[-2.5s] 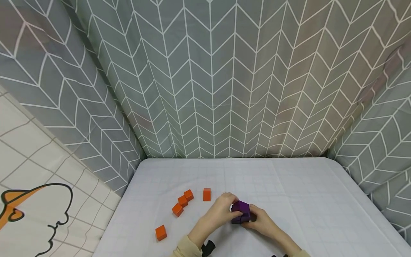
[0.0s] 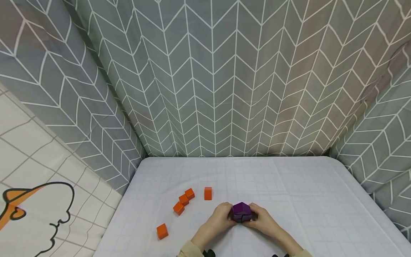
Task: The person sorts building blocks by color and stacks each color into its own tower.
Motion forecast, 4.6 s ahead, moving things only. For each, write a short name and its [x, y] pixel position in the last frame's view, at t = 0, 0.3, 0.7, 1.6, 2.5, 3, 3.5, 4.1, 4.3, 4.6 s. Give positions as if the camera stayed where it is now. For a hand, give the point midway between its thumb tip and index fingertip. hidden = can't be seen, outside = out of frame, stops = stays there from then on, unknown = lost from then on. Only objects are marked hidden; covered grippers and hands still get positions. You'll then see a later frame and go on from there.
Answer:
orange cube: [189, 193] [189, 193] [189, 193] [189, 195] [188, 194] [181, 181] [189, 193] [204, 212] [206, 214] [207, 216]
left hand: [235, 221] [234, 220] [218, 208] [187, 195] [188, 199] [182, 184] [189, 198] [205, 217] [206, 220] [207, 222]
right hand: [241, 220] [241, 221] [255, 209] [190, 192] [188, 196] [181, 182] [188, 197] [204, 216] [206, 218] [207, 222]

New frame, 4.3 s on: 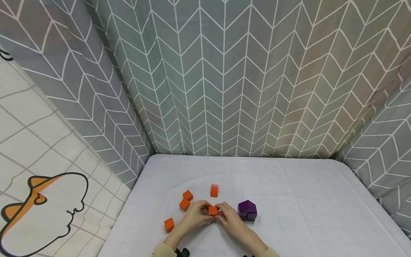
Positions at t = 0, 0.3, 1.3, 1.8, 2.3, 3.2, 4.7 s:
left hand: [213, 216] [213, 218] [213, 218] [214, 218] [193, 195] [189, 199] [190, 193]

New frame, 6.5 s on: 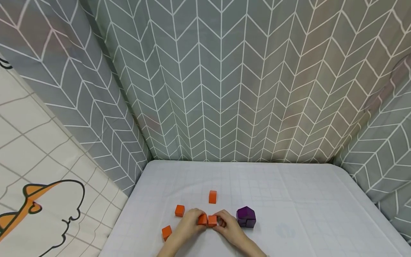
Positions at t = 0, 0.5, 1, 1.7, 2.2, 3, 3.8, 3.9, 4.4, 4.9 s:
orange cube: [180, 211] [180, 211] [180, 211] [180, 211] [180, 211] [180, 210] [180, 211] [180, 211] [185, 199] [209, 205]
left hand: [205, 226] [207, 226] [207, 226] [206, 215] [183, 202] [180, 212] [179, 214] [180, 214] [186, 202] [210, 208]

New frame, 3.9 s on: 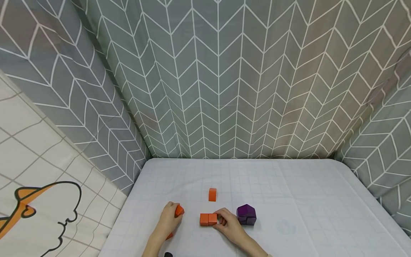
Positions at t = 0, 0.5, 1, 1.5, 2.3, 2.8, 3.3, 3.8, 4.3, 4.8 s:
orange cube: [179, 211] [184, 198] [208, 204] [214, 211] [214, 207] [216, 208] [215, 214] stops
left hand: [179, 213] [185, 201] [209, 207] [216, 214] [214, 210] [216, 210] [216, 216] [214, 219] stops

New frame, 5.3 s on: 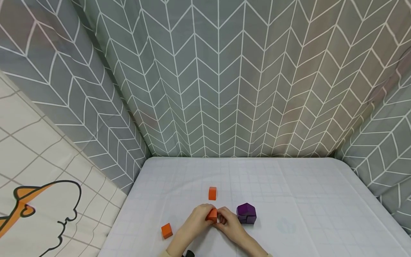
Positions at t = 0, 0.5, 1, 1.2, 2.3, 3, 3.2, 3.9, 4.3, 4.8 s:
left hand: [214, 220] [214, 220] [214, 219] [214, 216] [182, 180] [161, 203] [163, 210] [170, 230] [166, 234] [166, 234]

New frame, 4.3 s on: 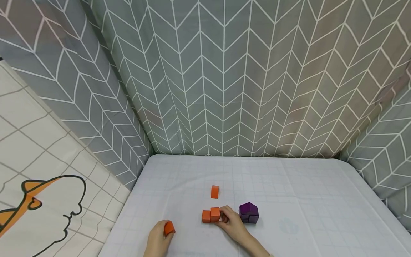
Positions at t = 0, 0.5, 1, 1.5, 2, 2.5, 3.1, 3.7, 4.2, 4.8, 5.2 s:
orange cube: [169, 228] [170, 228] [169, 227] [168, 222] [165, 196] [185, 194] [199, 206] [205, 211] stops
left hand: [169, 231] [169, 231] [169, 231] [167, 226] [165, 200] [185, 197] [200, 210] [206, 216] [209, 216] stops

